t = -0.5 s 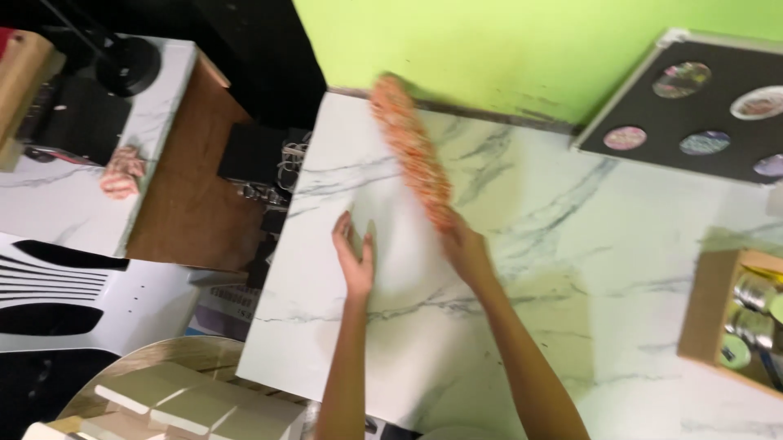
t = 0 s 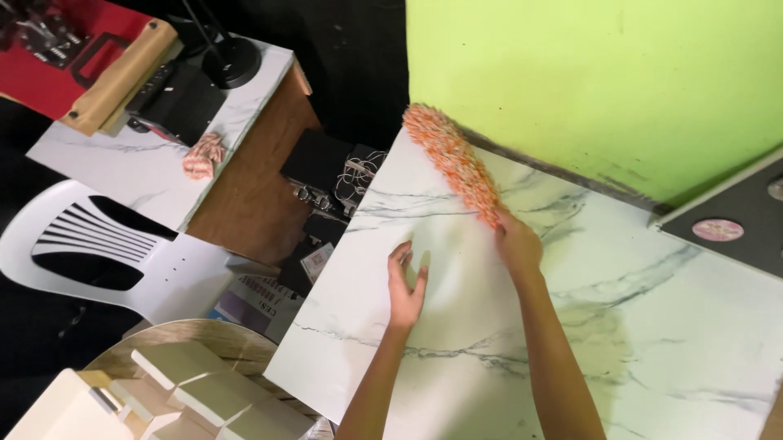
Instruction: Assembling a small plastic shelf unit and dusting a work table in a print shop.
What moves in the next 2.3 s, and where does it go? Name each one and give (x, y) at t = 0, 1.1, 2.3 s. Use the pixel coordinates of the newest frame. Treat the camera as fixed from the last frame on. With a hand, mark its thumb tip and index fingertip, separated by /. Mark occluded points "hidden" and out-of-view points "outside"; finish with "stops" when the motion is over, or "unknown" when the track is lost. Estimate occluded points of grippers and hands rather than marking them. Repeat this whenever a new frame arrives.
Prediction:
orange fluffy duster: (453, 163) (343, 281) (314, 360)
left hand: (423, 267)/(407, 244) (362, 328)/(348, 309) (278, 409)/(253, 396)
right hand: (500, 226)/(495, 207) (429, 310)/(422, 292) (408, 410)/(399, 385)

